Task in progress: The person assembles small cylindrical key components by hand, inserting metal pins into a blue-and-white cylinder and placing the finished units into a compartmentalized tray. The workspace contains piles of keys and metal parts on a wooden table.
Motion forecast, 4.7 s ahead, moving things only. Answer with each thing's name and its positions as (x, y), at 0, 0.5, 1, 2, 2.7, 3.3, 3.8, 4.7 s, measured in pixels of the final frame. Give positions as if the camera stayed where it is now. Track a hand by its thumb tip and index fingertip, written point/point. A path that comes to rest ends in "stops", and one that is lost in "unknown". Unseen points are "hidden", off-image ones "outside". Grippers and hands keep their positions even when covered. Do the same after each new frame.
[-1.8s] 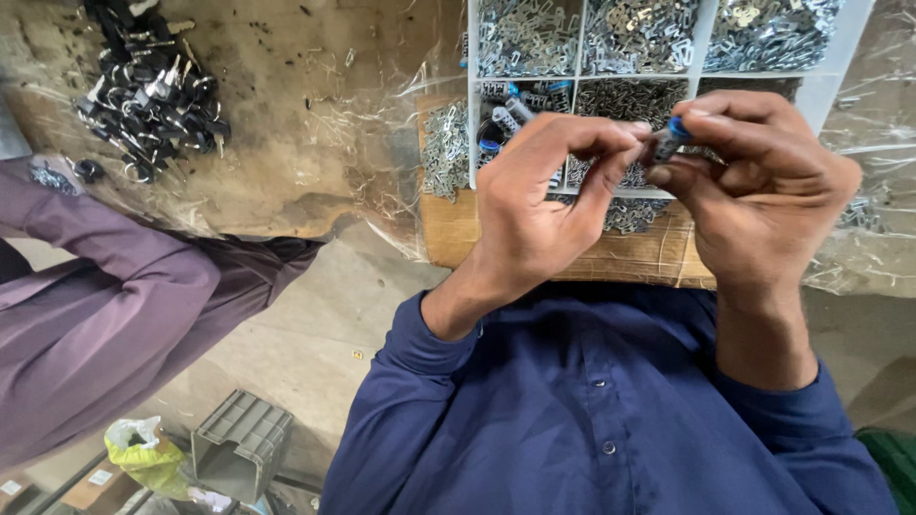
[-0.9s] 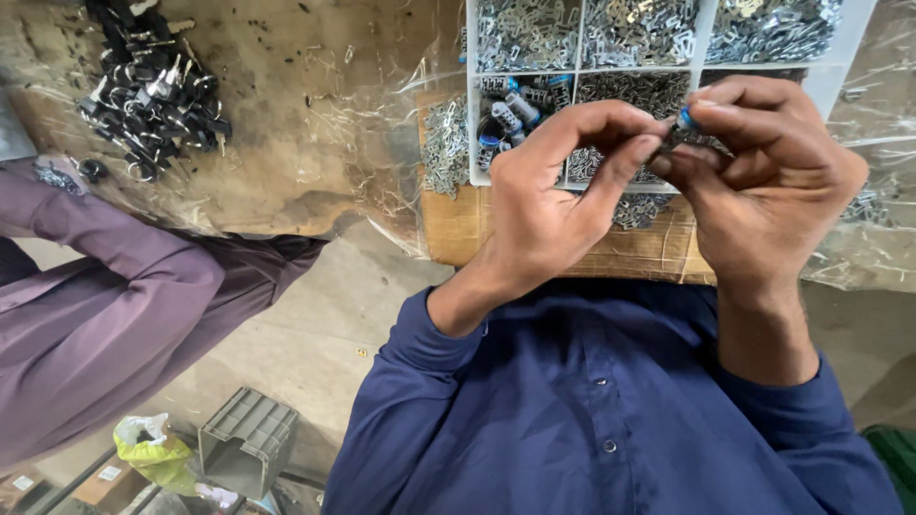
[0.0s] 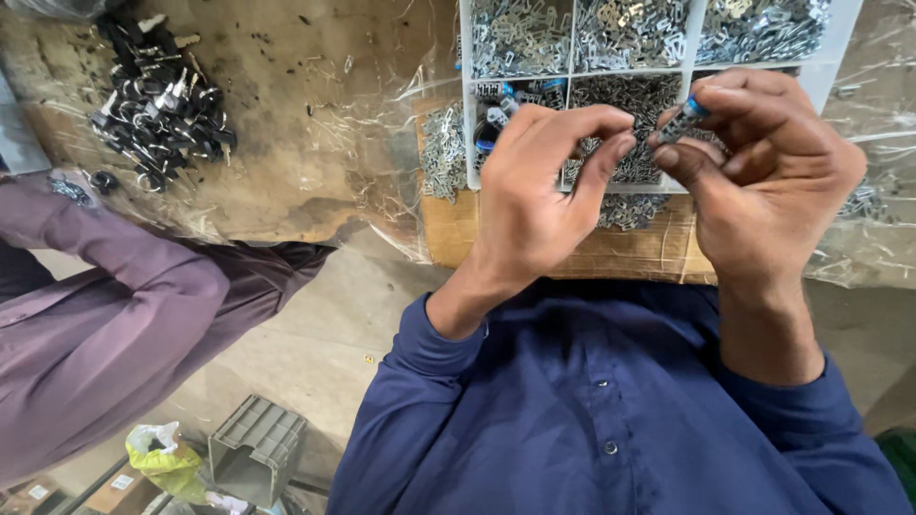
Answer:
grey lock cylinder with blue cap: (680, 122) (675, 125) (666, 142) (822, 372) (850, 357) (852, 283) (877, 323) (653, 352)
black-headed keys on a ring: hidden hidden hidden hidden (668, 372) (793, 309) stops
left hand: (630, 143)/(624, 119) (620, 138)/(616, 118) (639, 146)/(622, 138) outside (697, 348)/(735, 332) (678, 322)/(712, 307) (607, 327)/(627, 308) (576, 328)/(585, 321)
right hand: (663, 141)/(702, 98) (659, 143)/(696, 106) (642, 149)/(689, 128) (803, 385)/(846, 371) (830, 371)/(880, 347) (813, 294)/(880, 287) (784, 334)/(850, 307) (645, 372)/(663, 336)

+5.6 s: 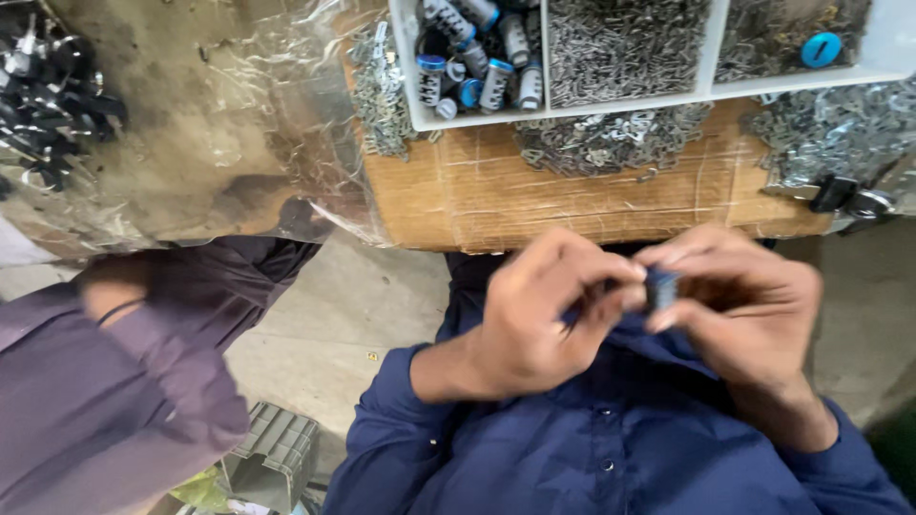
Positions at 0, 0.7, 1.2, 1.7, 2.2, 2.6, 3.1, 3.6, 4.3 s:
grey lock cylinder with blue cap: (660, 289) (649, 268) (601, 269) (593, 283) (617, 285) (625, 293) (646, 269) (729, 289) (654, 266)
left hand: (633, 288)/(626, 255) (628, 271)/(626, 260) (571, 276)/(561, 270) (556, 293)/(541, 274) (508, 213)/(445, 128) (483, 246)/(467, 215) (630, 274)/(640, 264) (706, 256)/(709, 197) (621, 288)/(642, 269)
right hand: (652, 314)/(662, 277) (643, 286)/(662, 247) (600, 295)/(610, 252) (591, 307)/(597, 270) (616, 300)/(624, 258) (621, 311)/(630, 270) (640, 294)/(657, 249) (704, 313)/(728, 272) (647, 291)/(660, 248)

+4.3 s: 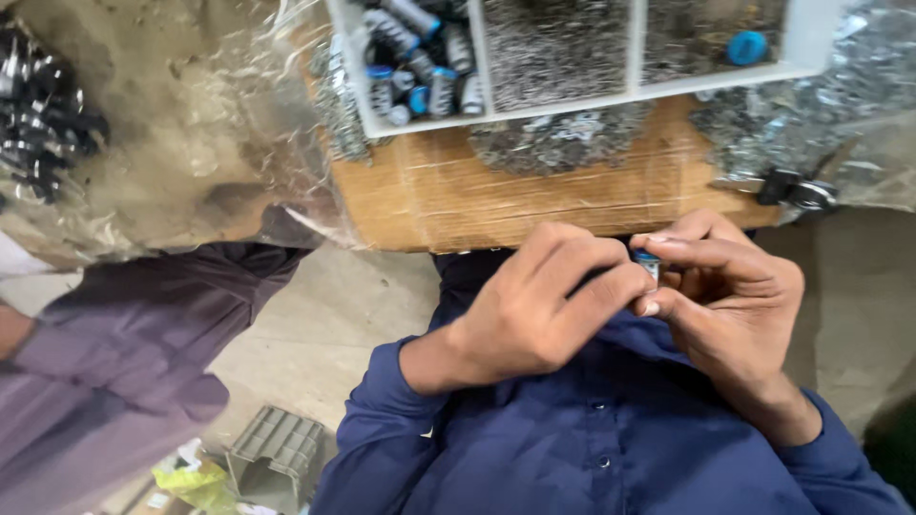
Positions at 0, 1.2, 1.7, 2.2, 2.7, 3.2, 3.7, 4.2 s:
grey lock cylinder with blue cap: (647, 270) (617, 265) (613, 326) (634, 288) (646, 274) (695, 341) (829, 242) (581, 234)
black-headed keys on a ring: (794, 192) (794, 192) (794, 192) (794, 192) (794, 192) (794, 192) (589, 179) (475, 223)
left hand: (612, 292)/(631, 273) (511, 264)/(513, 256) (581, 308)/(604, 284) (513, 253)/(524, 247) (603, 298)/(630, 290) (678, 354)/(694, 309) (702, 254)/(691, 204) (520, 243)/(514, 213)
right hand: (640, 296)/(654, 253) (615, 291)/(629, 238) (621, 326)/(622, 293) (631, 303)/(640, 263) (645, 299)/(658, 256) (700, 371)/(708, 325) (838, 254)/(828, 234) (594, 241)/(582, 213)

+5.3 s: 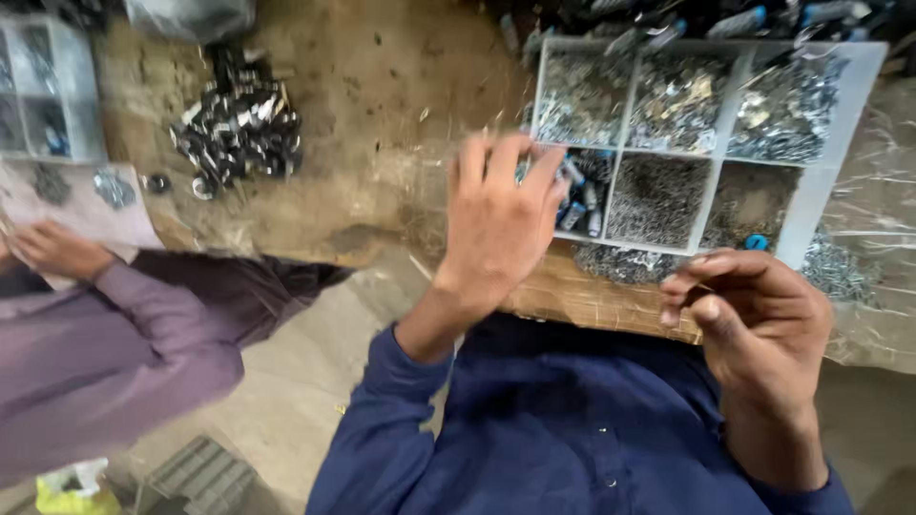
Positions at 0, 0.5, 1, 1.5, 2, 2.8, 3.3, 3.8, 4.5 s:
grey lock cylinder with blue cap: hidden (741, 205) (708, 192) (700, 194) (698, 196) (689, 203) (693, 191) (694, 194) (708, 185)
left hand: (560, 182)/(560, 143) (652, 241)/(657, 222) (654, 199)/(652, 191) (673, 198)/(675, 187) (673, 198)/(666, 185) (679, 209)/(667, 196) (670, 191)/(662, 184) (679, 201)/(672, 190) (657, 188)/(653, 179)
right hand: (694, 289)/(693, 265) (743, 211)/(737, 193) (723, 196)/(732, 175) (683, 215)/(719, 186) (679, 211)/(717, 187) (679, 211)/(705, 192) (679, 204)/(710, 175) (671, 208)/(705, 188) (693, 197)/(723, 170)

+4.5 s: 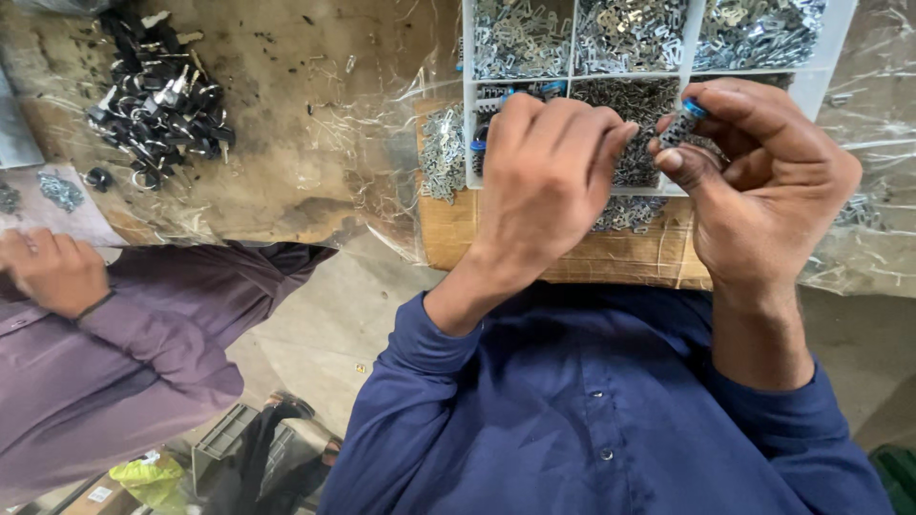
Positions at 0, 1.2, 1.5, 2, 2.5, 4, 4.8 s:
grey lock cylinder with blue cap: (681, 124) (670, 129) (677, 124) (680, 130) (676, 135) (682, 122) (819, 214)
left hand: (624, 134)/(618, 124) (625, 145)/(624, 121) (621, 137)/(616, 128) (630, 133)/(620, 126) (652, 140)/(644, 134) (636, 135)/(636, 125) (742, 133)/(775, 99)
right hand: (666, 141)/(698, 105) (652, 148)/(691, 107) (657, 152)/(697, 111) (660, 149)/(702, 115) (648, 151)/(694, 125) (660, 144)/(707, 113) (780, 244)/(833, 200)

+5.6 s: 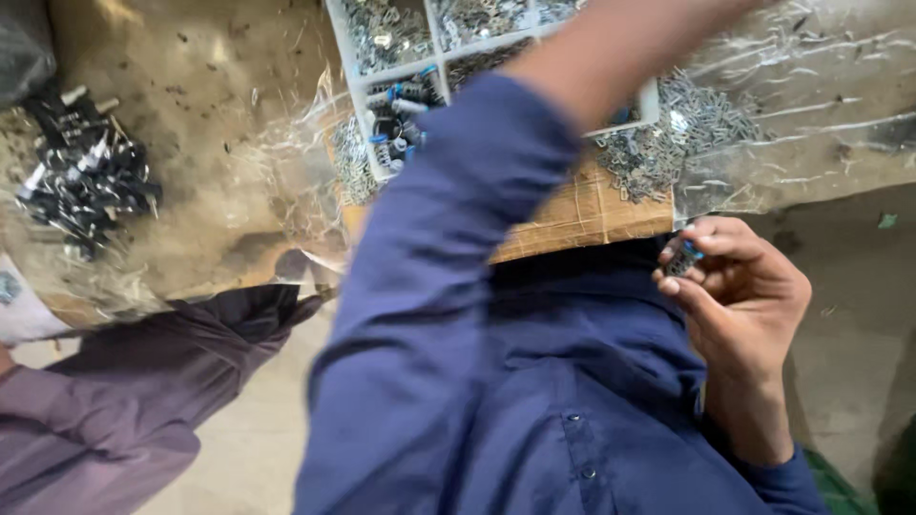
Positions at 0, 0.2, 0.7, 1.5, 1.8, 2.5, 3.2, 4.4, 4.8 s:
grey lock cylinder with blue cap: (683, 259) (693, 258) (817, 242) (501, 284) (493, 296) (520, 284) (570, 300) (550, 288) (546, 324)
black-headed keys on a ring: hidden hidden (685, 265) (692, 219) stops
left hand: (704, 81)/(728, 63) (677, 107)/(701, 89) (622, 271)/(634, 250) (408, 247)/(374, 219) (409, 239)/(367, 203) (416, 260)/(415, 248) (546, 304)/(557, 282) (528, 279)/(527, 262) (526, 306)/(525, 283)
right hand: (670, 279)/(698, 249) (672, 278)/(705, 252) (770, 260)/(826, 231) (504, 295)/(501, 260) (493, 310)/(490, 278) (524, 302)/(525, 267) (569, 312)/(572, 272) (551, 308)/(555, 271) (551, 330)/(551, 298)

